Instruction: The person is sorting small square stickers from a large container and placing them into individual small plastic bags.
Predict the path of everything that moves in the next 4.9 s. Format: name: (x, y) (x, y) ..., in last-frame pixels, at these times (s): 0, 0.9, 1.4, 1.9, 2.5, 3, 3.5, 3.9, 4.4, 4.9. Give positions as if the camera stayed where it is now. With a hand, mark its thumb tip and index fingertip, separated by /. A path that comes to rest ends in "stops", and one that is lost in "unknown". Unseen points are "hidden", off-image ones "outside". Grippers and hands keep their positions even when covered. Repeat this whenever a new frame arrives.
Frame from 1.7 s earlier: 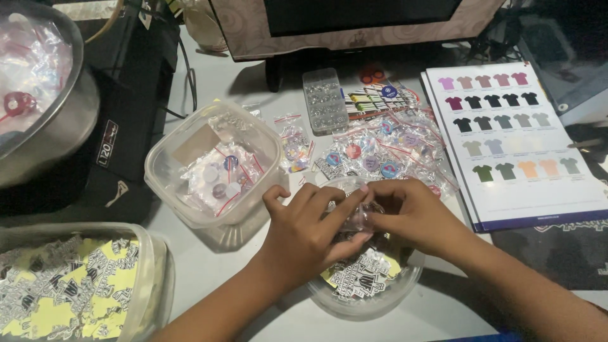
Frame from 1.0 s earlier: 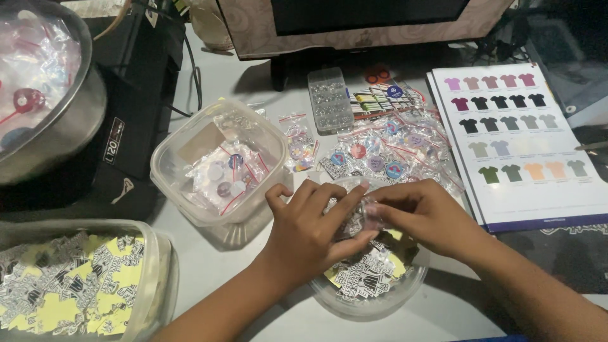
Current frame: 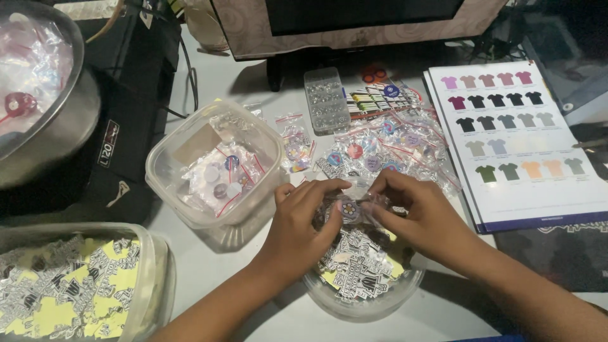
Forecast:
small zip bag with purple flower badge: (351, 210) (354, 213) (363, 211) (363, 211) (330, 204) (337, 217) (343, 218) (344, 213) (344, 213) (359, 223)
black-and-white logo sticker: hidden hidden hidden hidden hidden (367, 217) (366, 220) (382, 205) (379, 208) (380, 202)
left hand: (339, 207)/(349, 190) (345, 209)/(345, 188) (348, 210)/(353, 192) (370, 235)/(363, 186) (344, 208)/(341, 188) (330, 239)/(351, 192) (346, 232)/(360, 189) (360, 233)/(357, 177) (361, 231)/(357, 189) (371, 239)/(367, 202)
right hand: (363, 210)/(370, 206) (362, 217)/(377, 213) (366, 209)/(382, 205) (367, 206)/(363, 193) (357, 252)/(355, 225) (368, 216)/(363, 218) (370, 221)/(362, 220) (395, 200)/(377, 200) (370, 218)/(366, 181) (366, 213)/(371, 176)

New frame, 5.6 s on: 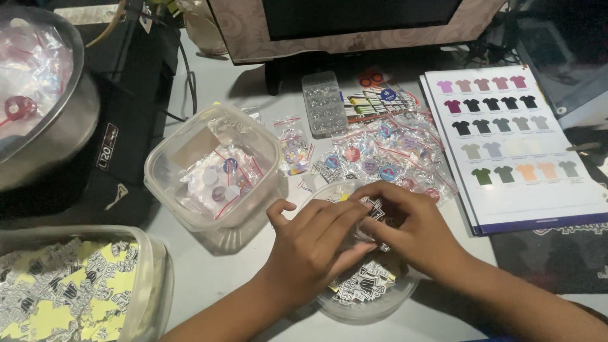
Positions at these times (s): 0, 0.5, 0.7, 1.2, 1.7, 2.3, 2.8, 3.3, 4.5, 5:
small zip bag with purple flower badge: (361, 231) (362, 230) (364, 230) (348, 213) (355, 221) (352, 220) (360, 224) (368, 207) (440, 172) (440, 172)
left hand: (374, 241)/(364, 209) (376, 240)/(365, 209) (376, 236)/(365, 210) (341, 219)/(346, 199) (347, 219)/(349, 217) (349, 218)/(351, 201) (357, 227)/(361, 207) (344, 212)/(344, 200) (242, 172)/(229, 173) (251, 171)/(243, 206)
right hand: (362, 220)/(353, 202) (367, 228)/(349, 211) (366, 222)/(363, 222) (366, 212)/(365, 203) (365, 217)/(369, 216) (367, 218)/(376, 217) (368, 221)/(371, 216) (388, 183)/(380, 181) (421, 155)/(428, 140) (421, 155)/(429, 141)

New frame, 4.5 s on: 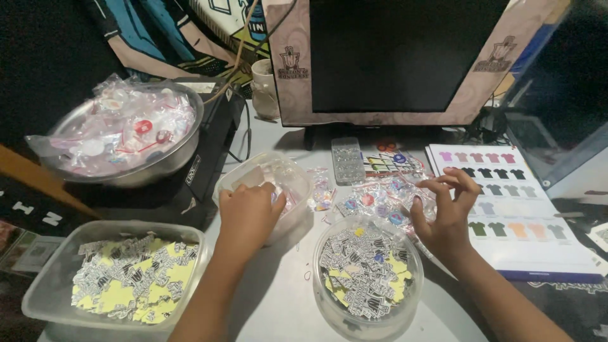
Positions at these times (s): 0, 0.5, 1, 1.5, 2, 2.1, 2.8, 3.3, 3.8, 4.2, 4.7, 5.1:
small zip bag with blue badge: hidden hidden hidden (357, 259) (355, 250) (356, 251) (358, 256) (356, 245) (355, 245) (355, 244) (356, 237) (357, 238)
left hand: (284, 196)/(272, 197) (292, 192)/(280, 221) (310, 194)/(302, 202) (368, 250)/(356, 230) (358, 236)/(355, 232) (358, 238)/(357, 234) (359, 242)/(358, 242) (375, 256)/(359, 224) (367, 251)/(361, 228) (367, 253)/(367, 229) (365, 247)/(364, 218) (365, 252)/(365, 216)
right hand: (417, 196)/(421, 185) (417, 196)/(421, 186) (412, 199)/(413, 191) (365, 251)/(363, 245) (374, 240)/(370, 238) (372, 241)/(369, 239) (370, 249)/(369, 243) (372, 239)/(369, 241) (378, 241)/(367, 240) (371, 246)/(359, 241) (375, 247)/(371, 222) (376, 255)/(382, 240)

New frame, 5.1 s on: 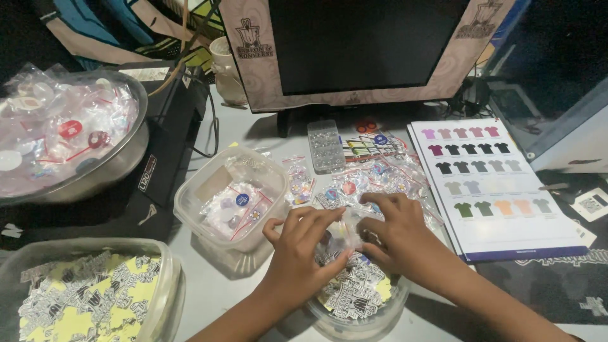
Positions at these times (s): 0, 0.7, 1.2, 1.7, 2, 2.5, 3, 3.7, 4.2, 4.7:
small zip bag with blue badge: (338, 238) (334, 238) (341, 241) (346, 243) (346, 244) (351, 247) (357, 258) (359, 259) (332, 240) (329, 239)
black-and-white logo sticker: hidden (365, 221) (356, 233) (356, 237) (356, 239) hidden hidden hidden hidden hidden
left hand: (349, 253)/(346, 214) (349, 251)/(344, 217) (347, 249)/(352, 221) (348, 249)/(356, 223) (351, 253)/(358, 226) (355, 253)/(363, 229) (366, 260)/(364, 237) (367, 270)/(362, 240) (346, 251)/(337, 217) (345, 248)/(336, 216)
right hand: (361, 250)/(366, 233) (370, 222)/(367, 224) (359, 234)/(358, 232) (360, 237)/(360, 234) (362, 237)/(356, 233) (359, 240)/(361, 233) (364, 249)/(375, 248) (357, 251)/(370, 251) (365, 257)/(369, 245) (357, 268)/(367, 249)

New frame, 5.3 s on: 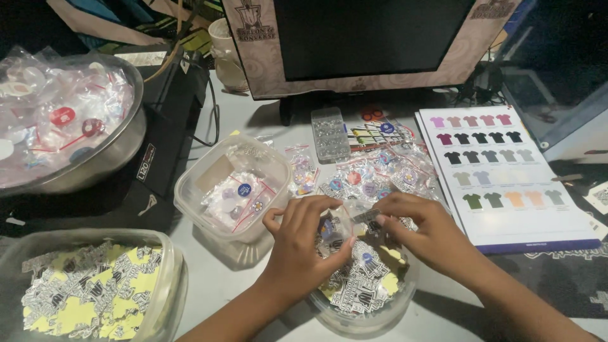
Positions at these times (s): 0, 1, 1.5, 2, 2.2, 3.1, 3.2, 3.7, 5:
small zip bag with blue badge: (334, 231) (353, 237) (358, 238) (359, 240) (360, 242) (356, 240) (357, 242) (354, 238) (352, 233)
black-and-white logo sticker: (368, 219) (363, 231) (364, 235) hidden hidden hidden hidden hidden hidden
left hand: (350, 240)/(340, 208) (355, 245)/(357, 220) (355, 244)/(361, 222) (355, 243)/(358, 222) (356, 246)/(361, 225) (363, 251)/(357, 219) (365, 253)/(359, 222) (359, 248)/(358, 217) (339, 229)/(341, 209)
right hand: (377, 220)/(370, 223) (371, 234)/(369, 229) (370, 234)/(369, 229) (369, 237)/(375, 235) (370, 236)/(374, 234) (362, 237)/(367, 240) (362, 239)/(367, 241) (365, 233)/(357, 237) (376, 234)/(377, 235)

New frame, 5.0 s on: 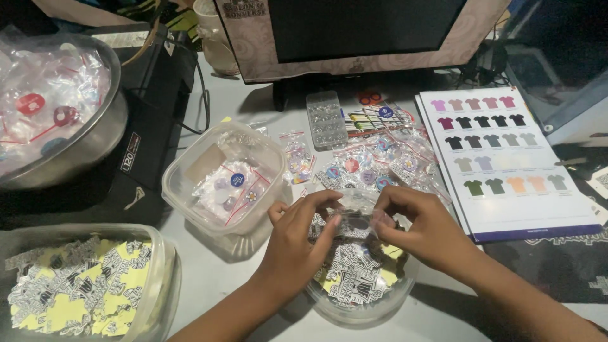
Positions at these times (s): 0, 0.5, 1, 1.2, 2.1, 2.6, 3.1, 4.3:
small zip bag with blue badge: (350, 224) (357, 227) (353, 233) (338, 226) (335, 234) (336, 238) (341, 239) (341, 241)
black-and-white logo sticker: hidden hidden hidden hidden (366, 212) (356, 225) (352, 233) hidden
left hand: (337, 220)/(339, 199) (360, 239)/(355, 205) (366, 237)/(355, 214) (356, 236)/(338, 204) (352, 249)/(339, 212) (350, 251)/(337, 218) (353, 253)/(339, 218) (350, 251)/(338, 226)
right hand: (375, 225)/(376, 226) (368, 221)/(373, 223) (369, 223)/(354, 225) (360, 236)/(359, 224) (376, 204)/(376, 207) (361, 230)/(367, 237) (361, 236)/(370, 244) (357, 246)/(356, 243)

